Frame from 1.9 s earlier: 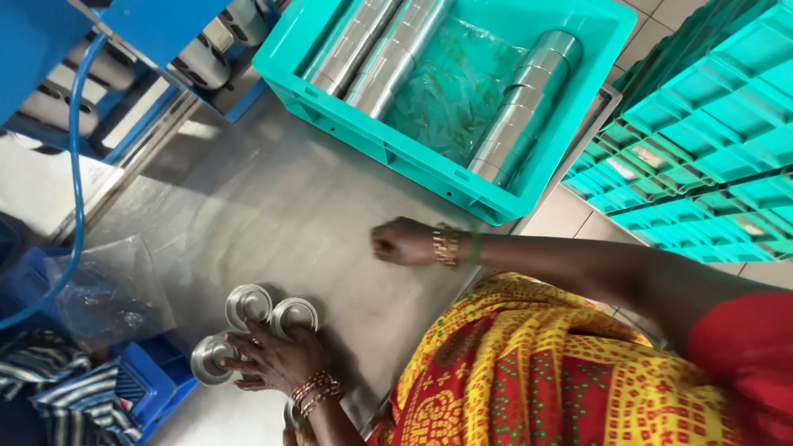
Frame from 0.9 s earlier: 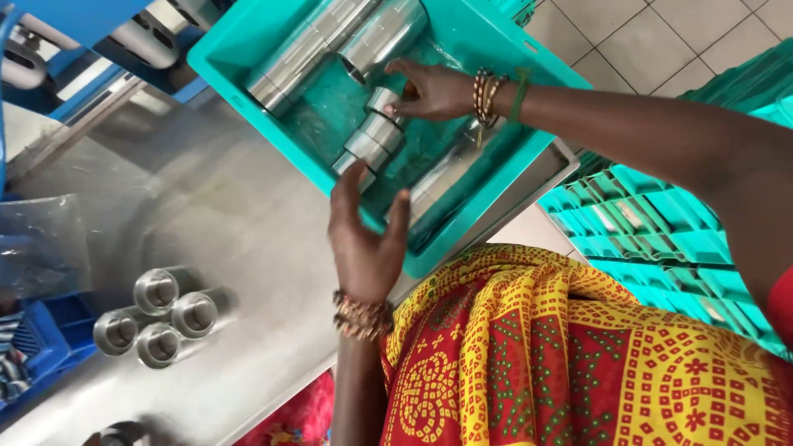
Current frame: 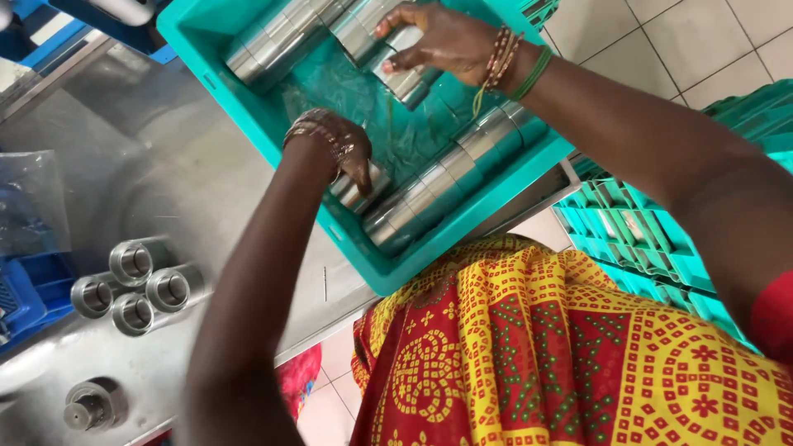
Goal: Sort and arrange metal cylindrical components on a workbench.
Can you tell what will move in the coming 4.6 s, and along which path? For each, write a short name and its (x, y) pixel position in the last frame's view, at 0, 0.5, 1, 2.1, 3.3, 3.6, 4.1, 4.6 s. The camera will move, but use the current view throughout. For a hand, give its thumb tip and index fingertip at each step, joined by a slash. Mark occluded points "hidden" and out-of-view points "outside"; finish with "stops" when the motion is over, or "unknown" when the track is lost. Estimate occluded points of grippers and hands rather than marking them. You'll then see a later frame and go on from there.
steel cylindrical ring: (415, 64) (411, 64) (428, 24) (355, 141) (314, 157) (314, 157) (268, 136) (262, 143)
steel cylindrical ring: (404, 84) (401, 83) (384, 57) (268, 188) (300, 238) (310, 230) stops
steel cylindrical ring: (365, 182) (381, 164) (195, 145) (205, 148) (190, 145) (189, 147) (187, 142) (193, 117)
steel cylindrical ring: (348, 195) (361, 165) (156, 152) (182, 166) (200, 175) (196, 178) (197, 175) (195, 158)
left hand: (377, 199)/(362, 164) (365, 184)/(359, 171) (218, 174)/(219, 162) (216, 140)/(253, 138) (200, 153)/(228, 128) (199, 155)/(231, 129) (201, 152)/(231, 128) (213, 147)/(240, 143)
right hand: (387, 74)/(378, 36) (382, 68)/(375, 35) (410, 24)/outside (328, 145)/(326, 111) (320, 241)/(310, 213) (336, 209)/(328, 185) (290, 135)/(291, 128) (245, 122)/(231, 85)

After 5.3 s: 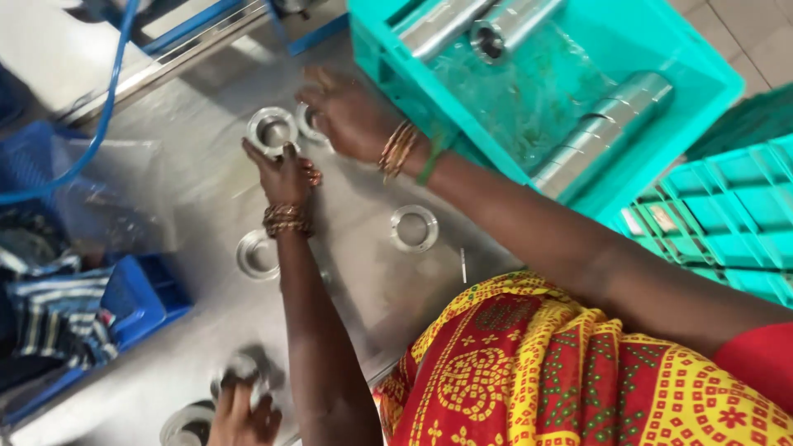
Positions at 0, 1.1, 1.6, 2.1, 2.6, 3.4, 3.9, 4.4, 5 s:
steel cylindrical ring: (414, 227) (414, 227) (414, 227) (414, 227) (422, 235) (409, 160) (403, 165) stops
steel cylindrical ring: (313, 121) (327, 72) stops
steel cylindrical ring: (271, 130) (289, 122) stops
steel cylindrical ring: hidden (509, 104) (479, 112) (353, 201) (351, 209) (334, 113) stops
steel cylindrical ring: hidden (526, 89) (553, 82) (420, 190) (408, 169) (384, 121) stops
left hand: (288, 149)/(243, 142) (499, 80)/(488, 87) (449, 116)/(421, 84) (376, 204)/(352, 170) (442, 238)/(373, 181) (399, 159)/(345, 107) (369, 179)/(300, 167) (307, 239)/(259, 257) (316, 233)/(296, 235)
right hand: (329, 117)/(310, 94) (516, 81)/(511, 61) (563, 35)/(540, 43) (418, 181)/(426, 154) (414, 148)/(426, 132) unknown

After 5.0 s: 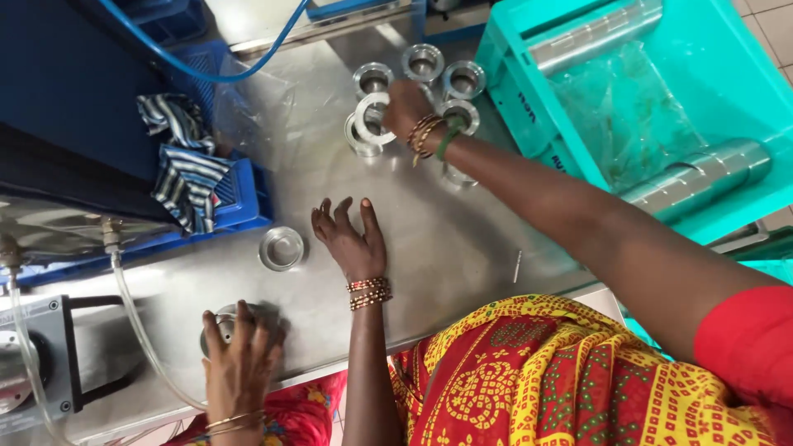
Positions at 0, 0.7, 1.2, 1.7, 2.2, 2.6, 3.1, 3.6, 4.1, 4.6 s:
steel cylindrical ring: (363, 136) (397, 153) stops
steel cylindrical ring: (377, 118) (442, 181) stops
steel cylindrical ring: hidden hidden hidden (542, 183) (555, 164) (568, 144) (404, 220) (423, 211) (411, 195) (399, 152)
steel cylindrical ring: hidden hidden hidden (585, 170) (564, 196) (611, 131) (433, 225) (462, 226) (469, 197) (448, 165)
steel cylindrical ring: hidden hidden (565, 83) (554, 126) (564, 162) (645, 111) (493, 223) (507, 179) (491, 168) (471, 128)
left hand: (368, 203)/(350, 200) (386, 200)/(378, 196) (530, 177)/(531, 167) (597, 175)/(517, 175) (553, 174)/(507, 184) (604, 156)/(543, 118) (432, 227)/(392, 182) (454, 252)/(480, 215) (485, 221)/(449, 152) (458, 197)/(433, 128)
right hand: (392, 113)/(395, 112) (519, 37)/(516, 26) (574, 140)/(545, 109) (545, 146)/(554, 101) (558, 169)/(542, 149) (614, 124)/(606, 100) (492, 202)/(498, 184) (503, 179)/(512, 160) (464, 172)/(493, 135) (557, 69)/(569, 42)

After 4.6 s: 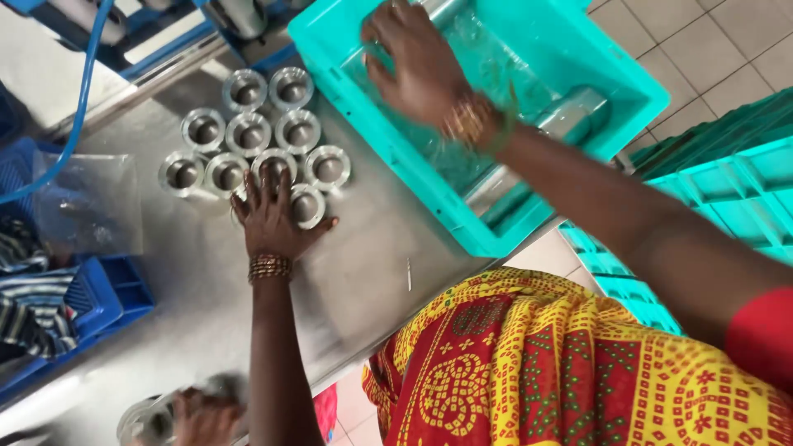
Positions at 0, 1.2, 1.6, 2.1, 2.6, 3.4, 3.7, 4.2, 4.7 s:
steel cylindrical ring: (304, 206) (288, 288) stops
steel cylindrical ring: hidden (385, 150) (226, 303) (242, 268) (254, 242) (259, 233) (262, 241) (282, 345) (282, 345)
steel cylindrical ring: hidden hidden (302, 281) (332, 198) (335, 275) stops
steel cylindrical ring: hidden hidden hidden hidden hidden outside outside (398, 30) (302, 110)
steel cylindrical ring: hidden hidden hidden hidden hidden hidden (497, 85) (485, 132) (457, 89)
left hand: (337, 225)/(283, 163) (401, 126)/(402, 138) (285, 267)/(263, 259) (341, 227)/(272, 205) (358, 224)/(281, 187) (352, 227)/(279, 184) (338, 220)/(287, 180) (394, 31)/outside (281, 117)/(262, 110)
right hand: (367, 77)/(366, 46) (404, 119)/(396, 107) (323, 246)/(316, 207) (345, 200)/(348, 163) (425, 20)/outside (433, 19)/outside (467, 85)/(467, 71) (459, 102)/(453, 85) (457, 52)/(456, 45)

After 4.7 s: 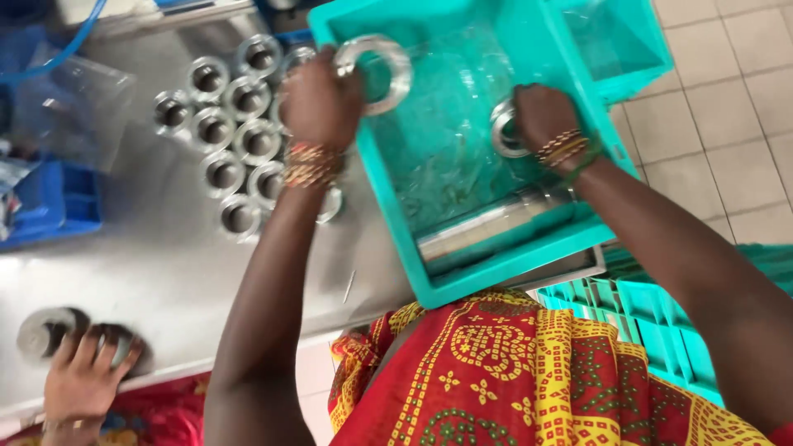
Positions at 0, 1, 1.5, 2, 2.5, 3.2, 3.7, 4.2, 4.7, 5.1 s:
steel cylindrical ring: (238, 217) (198, 191) (187, 185) (227, 180) (222, 187) stops
steel cylindrical ring: (372, 74) (213, 133) stops
steel cylindrical ring: (511, 128) (203, 181) (172, 221) (264, 248) (291, 247) (291, 247) (291, 247) (291, 247) (291, 247) (306, 243)
left hand: (350, 72)/(337, 58) (195, 126)/(213, 135) (206, 173)/(201, 155) (231, 189)/(207, 171) (266, 250)/(256, 236) (305, 255)/(307, 248) (285, 248)/(289, 244) (288, 252)/(290, 248) (305, 254)/(301, 246) (341, 277)/(339, 249)
right hand: (520, 109)/(522, 103) (286, 157)/(264, 142) (274, 199)/(256, 181) (350, 240)/(360, 230) (356, 280)/(368, 276) (348, 226)/(352, 224) (320, 236)/(330, 235) (340, 208)/(351, 211) (359, 234)/(367, 235) (351, 233)/(364, 234)

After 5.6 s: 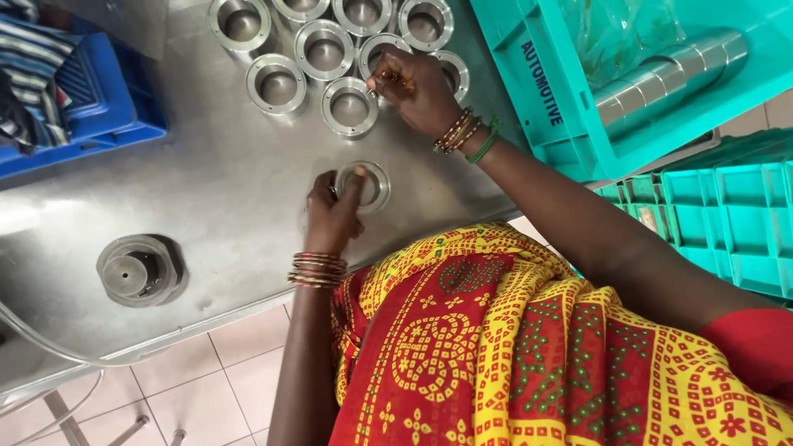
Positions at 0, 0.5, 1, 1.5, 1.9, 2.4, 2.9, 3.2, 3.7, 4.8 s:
steel cylindrical ring: (323, 50) (323, 50) (323, 50) (323, 50) (323, 50) (323, 50) (320, 45) (328, 48) (330, 61) (338, 124)
steel cylindrical ring: (275, 84) (275, 84) (275, 84) (275, 84) (275, 84) (275, 84) (275, 84) (275, 84) (275, 84) (257, 91)
steel cylindrical ring: (364, 187) (379, 194) (379, 206) stops
steel cylindrical ring: (349, 107) (349, 107) (349, 107) (346, 107) (351, 115) (353, 147) (368, 157) (376, 161) stops
left hand: (356, 171)/(351, 182) (376, 190)/(364, 164) (351, 157)/(335, 136) (378, 143)/(362, 118) (368, 135)/(364, 129) (323, 130)/(321, 144) (376, 106)/(339, 63) (366, 91)/(344, 59) (360, 82)/(351, 77) (314, 157)/(287, 106)
right hand: (368, 81)/(383, 82) (359, 120)/(368, 116) (332, 95)/(348, 93) (332, 78)/(343, 78) (332, 69)/(346, 68) (341, 46)/(359, 48) (307, 35)/(321, 30) (320, 23)/(336, 20) (332, 10)/(352, 8) (240, 102)/(251, 91)

